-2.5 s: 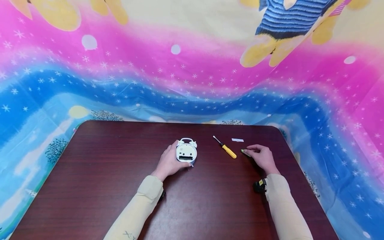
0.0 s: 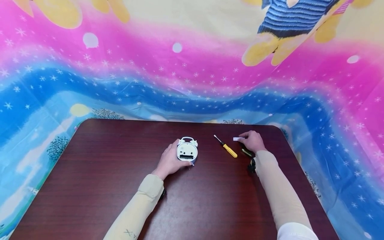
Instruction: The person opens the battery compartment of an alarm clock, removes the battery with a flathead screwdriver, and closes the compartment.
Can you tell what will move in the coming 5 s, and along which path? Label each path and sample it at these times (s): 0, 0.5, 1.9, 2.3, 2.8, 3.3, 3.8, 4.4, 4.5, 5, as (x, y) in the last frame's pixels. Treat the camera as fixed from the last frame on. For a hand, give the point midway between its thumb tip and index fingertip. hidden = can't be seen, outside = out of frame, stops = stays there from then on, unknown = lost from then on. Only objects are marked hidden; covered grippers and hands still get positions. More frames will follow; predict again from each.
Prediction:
small white battery cover: (238, 139) (238, 138) (237, 135) (236, 135) (233, 133) (230, 132) (225, 133) (219, 134) (218, 135) (213, 135)
right hand: (242, 138) (242, 140) (242, 137) (241, 136) (238, 134) (234, 133) (229, 134) (224, 136) (223, 136) (217, 136)

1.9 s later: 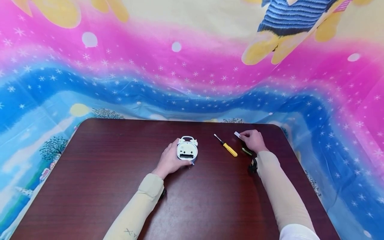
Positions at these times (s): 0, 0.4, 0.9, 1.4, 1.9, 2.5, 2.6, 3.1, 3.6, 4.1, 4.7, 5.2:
small white battery cover: (238, 135) (236, 134) (233, 132) (230, 131) (225, 132) (219, 134) (218, 134) (213, 134) (206, 137) (199, 141) (191, 146) (187, 153)
right hand: (242, 136) (241, 135) (238, 133) (234, 132) (229, 134) (224, 135) (223, 135) (217, 135) (211, 139) (203, 142) (196, 147) (192, 154)

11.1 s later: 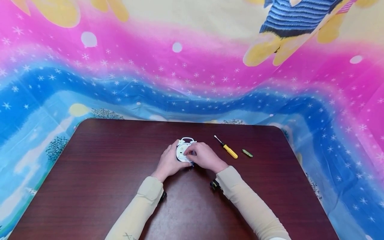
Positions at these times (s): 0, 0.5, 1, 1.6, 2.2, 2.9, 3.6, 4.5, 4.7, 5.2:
right hand: (187, 156) (187, 158) (187, 158) (191, 145) (191, 148) (192, 153) (192, 153) (193, 151) (194, 151) (194, 148)

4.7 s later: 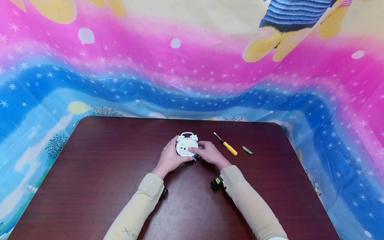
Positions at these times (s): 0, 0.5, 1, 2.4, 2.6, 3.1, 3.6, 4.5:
light blue alarm clock with white back: (187, 146) (187, 145) (187, 144) (182, 137) (184, 137) (182, 136) (183, 139) (184, 139)
left hand: (186, 146) (186, 145) (186, 144) (185, 137) (186, 137) (187, 137) (184, 137) (181, 136)
right hand: (193, 149) (194, 146) (195, 143) (192, 135) stops

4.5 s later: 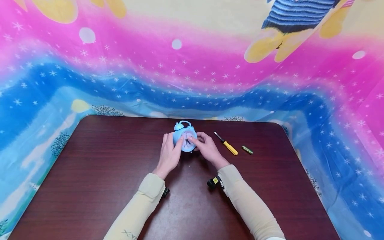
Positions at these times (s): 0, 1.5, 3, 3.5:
right hand: (192, 137) (199, 136) (200, 136) unknown

